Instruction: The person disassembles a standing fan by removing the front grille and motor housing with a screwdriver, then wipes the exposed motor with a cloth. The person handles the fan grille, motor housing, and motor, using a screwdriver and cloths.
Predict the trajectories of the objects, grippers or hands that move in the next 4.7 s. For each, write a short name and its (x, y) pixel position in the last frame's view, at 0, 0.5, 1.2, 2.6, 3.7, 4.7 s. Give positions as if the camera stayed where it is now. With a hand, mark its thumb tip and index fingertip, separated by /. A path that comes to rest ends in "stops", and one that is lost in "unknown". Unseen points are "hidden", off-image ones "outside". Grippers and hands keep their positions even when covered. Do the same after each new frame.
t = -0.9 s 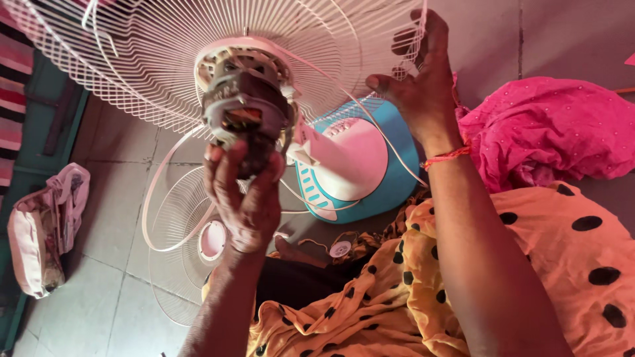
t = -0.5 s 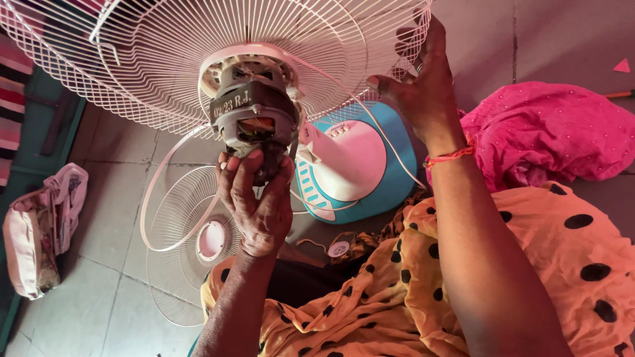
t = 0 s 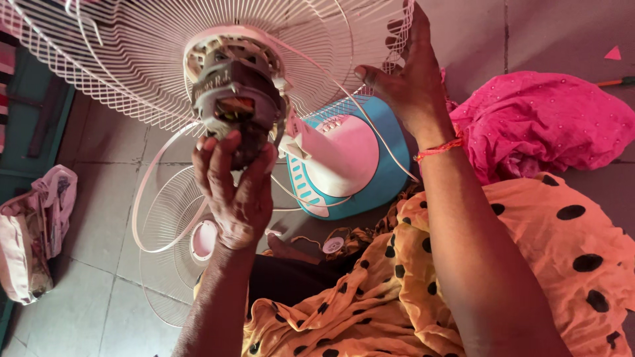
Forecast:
table fan with exposed motor, white rear grille and blue base: (238, 97) (234, 86) (235, 78) (231, 66) (243, 81) (245, 103)
left hand: (266, 158)/(270, 150) (257, 142)/(254, 134) (258, 134)/(252, 128) (255, 125)/(249, 115) (264, 124)/(258, 116) (257, 124)/(253, 116)
right hand: (358, 73)/(401, 2) (358, 71)/(411, 1) (281, 98)/(277, 89) (280, 77)/(283, 75) (466, 96)/(467, 83) (281, 116)/(271, 118)

